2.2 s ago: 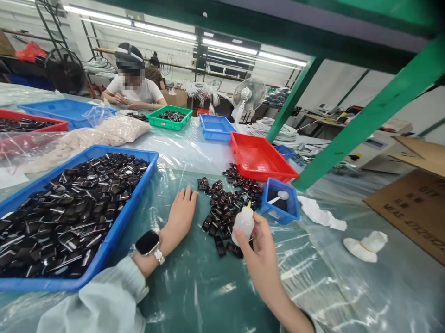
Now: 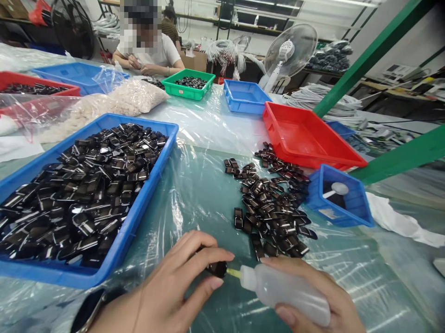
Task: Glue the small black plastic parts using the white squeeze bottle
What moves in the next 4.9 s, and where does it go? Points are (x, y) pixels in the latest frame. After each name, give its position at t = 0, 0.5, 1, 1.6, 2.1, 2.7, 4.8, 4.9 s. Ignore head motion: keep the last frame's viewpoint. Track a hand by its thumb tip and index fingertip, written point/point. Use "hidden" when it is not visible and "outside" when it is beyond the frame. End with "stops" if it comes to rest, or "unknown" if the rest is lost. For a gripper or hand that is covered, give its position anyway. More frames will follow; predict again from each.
white squeeze bottle: hidden hidden (279, 289) (281, 285) (281, 286) (280, 249) (233, 229) (233, 229)
small black plastic part: (217, 268) (212, 269) (211, 266) (214, 258) (214, 259) (202, 238) hidden hidden
left hand: (216, 275)/(234, 263) (217, 276)/(233, 265) (216, 271)/(229, 262) (209, 262)/(227, 245) (212, 266)/(228, 250) (202, 246)/(214, 232) (119, 183)/(80, 136) (131, 189)/(108, 149)

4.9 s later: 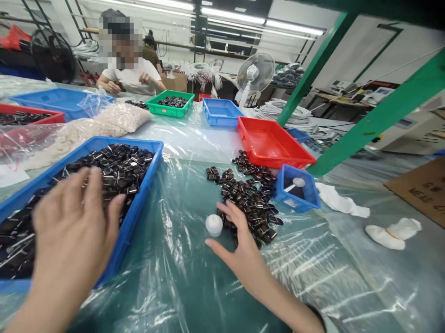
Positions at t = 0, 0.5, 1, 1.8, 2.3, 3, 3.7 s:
white squeeze bottle: (214, 225) (318, 206) (310, 214) (287, 227) (247, 250) (230, 227) (234, 236)
small black plastic part: hidden hidden hidden hidden (198, 202) (194, 230) hidden
pile of black plastic parts: (250, 197) (253, 204) (246, 205) (235, 207) (237, 202) stops
left hand: (128, 199)/(108, 170) (249, 187)/(247, 177) unknown
right hand: (214, 239)/(225, 208) (315, 207)/(311, 200) (305, 215)/(300, 202) (281, 229)/(280, 216) (251, 250)/(241, 238) (228, 232)/(224, 216) (234, 240)/(231, 223)

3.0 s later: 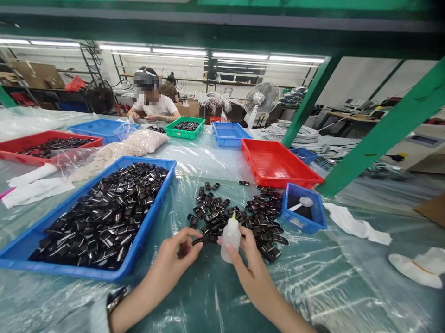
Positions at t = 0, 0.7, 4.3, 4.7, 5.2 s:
white squeeze bottle: (231, 239) (234, 247) hidden (243, 270) (242, 270)
small black plastic part: (199, 240) hidden (207, 280) stops
left hand: (199, 238)/(202, 237) (195, 259)/(205, 252) (204, 270)/(211, 254) (206, 276)/(210, 262) (206, 274)/(209, 262)
right hand: (229, 243)/(226, 229) (234, 251)/(233, 235) unknown

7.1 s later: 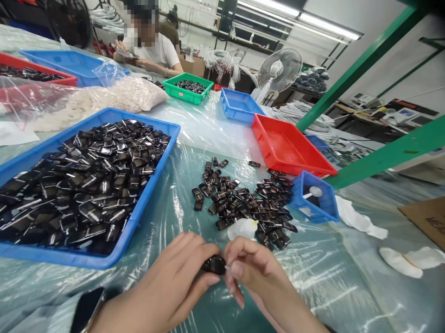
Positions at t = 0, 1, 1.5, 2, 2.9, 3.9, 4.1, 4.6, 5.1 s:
white squeeze bottle: (243, 230) (243, 230) (243, 230) (243, 230) (253, 238) (269, 270) (272, 272) stops
small black plastic part: (214, 265) (144, 187) (149, 173) stops
small black plastic part: (198, 204) (198, 204) (196, 206) (194, 209) (193, 238) (209, 250) (215, 259) (216, 265) (216, 266)
left hand: (216, 272)/(222, 262) (159, 209)/(157, 174) (184, 210)/(206, 195) (193, 211)/(200, 209) (209, 230)/(196, 244) (213, 252)/(228, 241) (219, 261)/(233, 248) (219, 269)/(233, 250) (221, 270)/(232, 253)
right hand: (229, 260)/(230, 267) (298, 293)/(279, 241) unknown

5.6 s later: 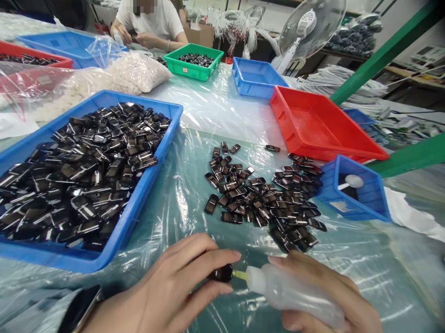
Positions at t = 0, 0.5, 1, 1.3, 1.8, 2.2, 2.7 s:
white squeeze bottle: (294, 293) (296, 294) (304, 289) (306, 290) (303, 289) (292, 251) (254, 230)
small black plastic part: (222, 273) (217, 271) (227, 262) (228, 267) (228, 267) (205, 230) (192, 219)
left hand: (225, 283)/(239, 260) (231, 283)/(236, 265) (218, 264)/(235, 245) (219, 270)/(235, 250) (221, 271)/(237, 252) (207, 237)/(216, 221) (197, 224)/(202, 211)
right hand: (280, 308)/(270, 265) (282, 313)/(271, 264) (294, 309)/(278, 260) (294, 309)/(282, 259) (289, 306)/(279, 259) (282, 259)/(279, 229) (262, 254)/(266, 251)

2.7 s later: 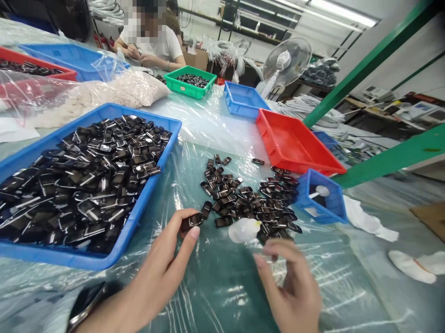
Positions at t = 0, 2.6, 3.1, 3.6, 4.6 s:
white squeeze bottle: (244, 231) (244, 231) (244, 231) (244, 231) (267, 235)
left hand: (197, 225)/(200, 214) (172, 206)/(174, 197) (161, 194)/(171, 182) (151, 158)/(157, 143) (210, 210)/(209, 207)

